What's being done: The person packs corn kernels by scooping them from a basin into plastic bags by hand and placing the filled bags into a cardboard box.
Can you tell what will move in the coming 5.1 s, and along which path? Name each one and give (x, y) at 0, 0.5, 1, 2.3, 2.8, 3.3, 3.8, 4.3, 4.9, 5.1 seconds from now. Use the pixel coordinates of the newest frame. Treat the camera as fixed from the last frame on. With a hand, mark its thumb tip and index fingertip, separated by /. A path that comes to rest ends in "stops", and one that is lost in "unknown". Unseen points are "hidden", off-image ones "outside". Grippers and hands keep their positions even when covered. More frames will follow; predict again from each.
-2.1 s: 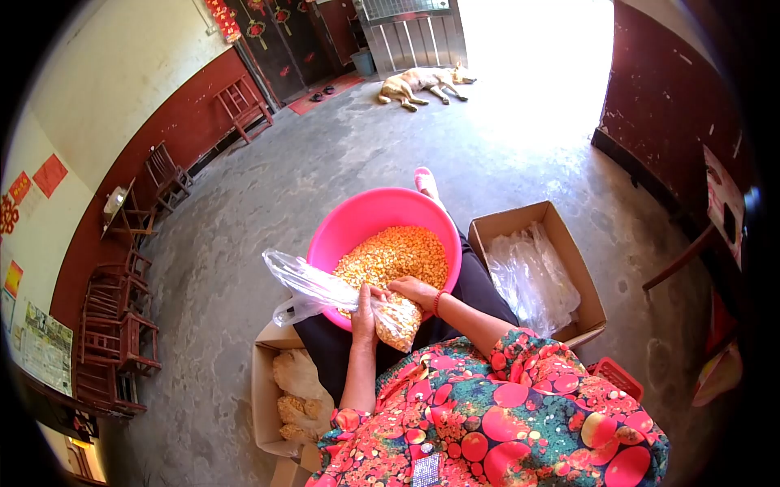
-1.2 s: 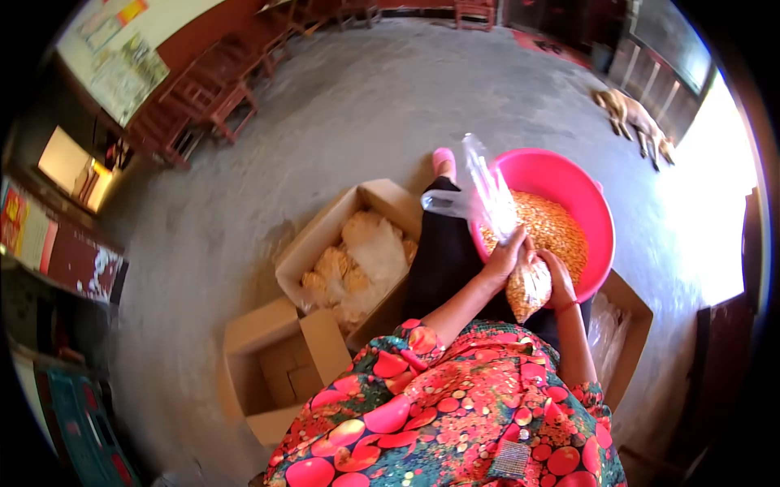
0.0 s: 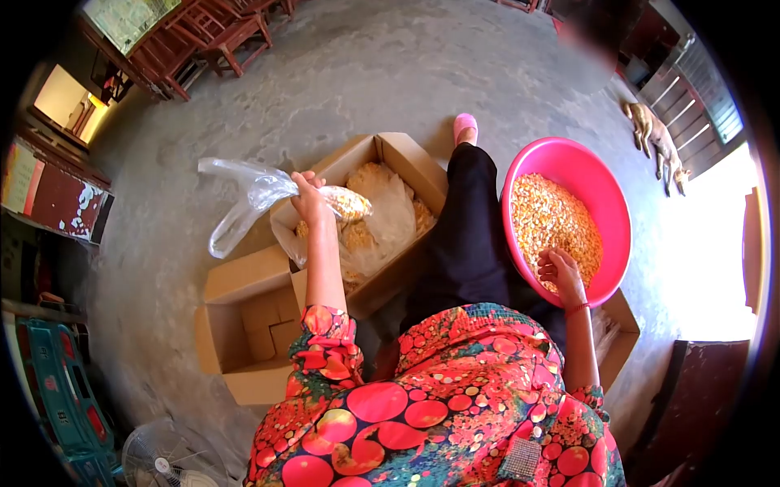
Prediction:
clear plastic bag filled with corn: (319, 198) (362, 230) (328, 228) (363, 248) stops
left hand: (296, 172)/(312, 175) (388, 238)/(389, 241) (311, 208)/(321, 205) (403, 236)/(401, 225) (420, 236)/(412, 244) (521, 174)/(527, 174) (555, 260)/(552, 256) (555, 275)/(552, 268) stops
right hand: (554, 251)/(544, 256) (551, 255)/(543, 258) (550, 255)/(541, 258) (546, 258)/(540, 260) (548, 260)/(542, 261) (545, 258)/(538, 258) (617, 289)/(617, 285) (541, 388)/(542, 385) (562, 347)/(568, 342) (558, 348)/(565, 341)

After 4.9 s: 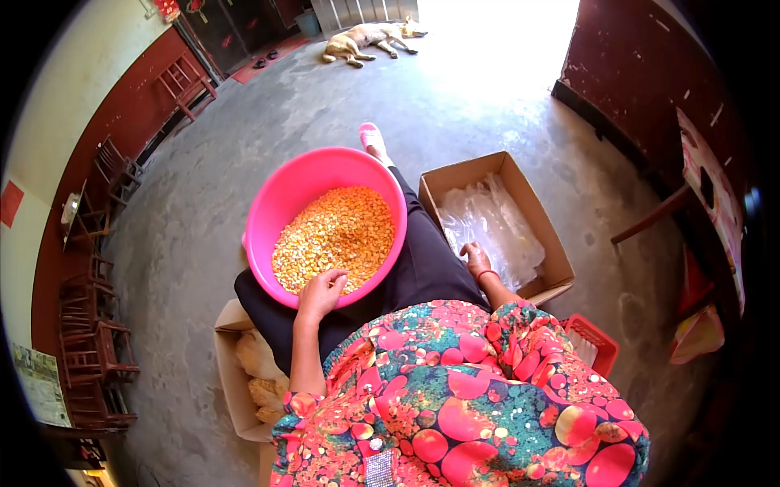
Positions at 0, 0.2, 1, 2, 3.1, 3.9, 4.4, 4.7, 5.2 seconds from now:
clear plastic bag: (478, 234) (476, 231) (479, 238) (274, 262) (260, 276) (278, 264) (276, 263) (280, 249) (278, 252)
left hand: (344, 279)/(344, 275) (345, 278)/(344, 275) (343, 277)/(341, 274) (300, 260)/(304, 246) (336, 259)/(287, 251) (283, 258)/(285, 254) (293, 258)/(288, 247) (298, 262)/(290, 258) (287, 258)/(285, 249)
right hand: (462, 262)/(461, 254) (463, 264)/(461, 255) (506, 221)/(505, 223) (313, 214)/(310, 206) (313, 221)/(315, 225) (341, 216)/(344, 216) (341, 209)/(339, 214) (350, 191)/(348, 193) (344, 216)/(337, 180)

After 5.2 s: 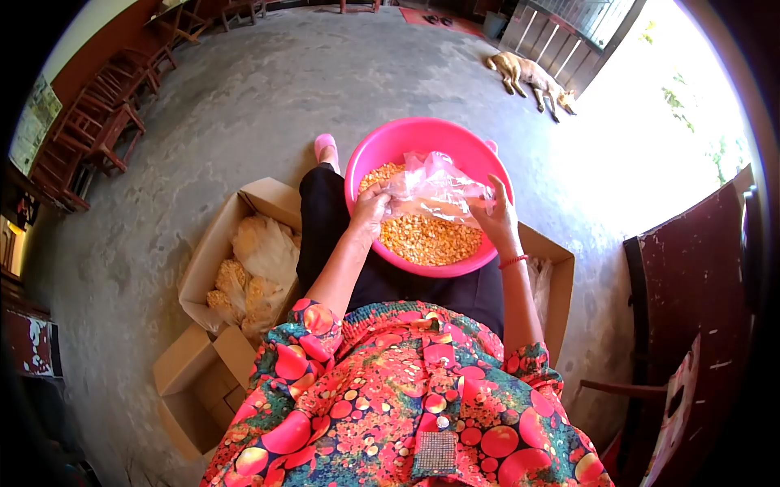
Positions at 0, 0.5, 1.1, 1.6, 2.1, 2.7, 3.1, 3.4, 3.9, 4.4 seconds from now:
left hand: (392, 192)/(397, 185) (410, 198)/(410, 192) (415, 200)/(415, 190) (401, 184)/(410, 187) (416, 188)/(409, 168) (415, 200)/(408, 181) (411, 196)/(406, 185) (406, 188)/(407, 191) (405, 189)/(407, 191) (409, 194)/(411, 193)
right hand: (474, 206)/(493, 176) (440, 218)/(436, 216) (439, 184)/(450, 161) (408, 232)/(406, 231) (390, 237)/(386, 227) (425, 237)/(420, 243) (430, 179)/(431, 176) (448, 165)/(444, 172) (409, 244)/(402, 235) (415, 248)/(418, 249)

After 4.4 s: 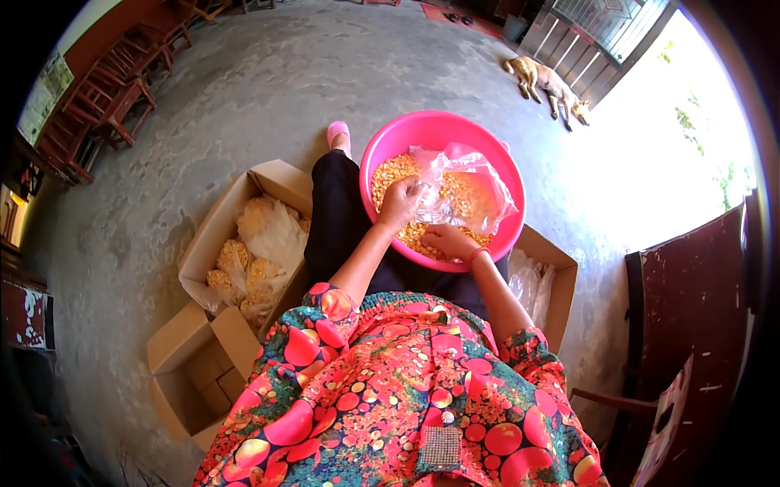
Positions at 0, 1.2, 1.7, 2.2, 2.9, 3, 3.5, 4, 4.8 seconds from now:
right hand: (425, 241)/(427, 243) (455, 164)/(448, 167) (424, 238)/(422, 230) (421, 241)/(426, 242) (436, 225)/(433, 236) (441, 222)/(435, 231) (454, 170)/(450, 165) (435, 239)/(432, 233) (429, 227)/(424, 233)

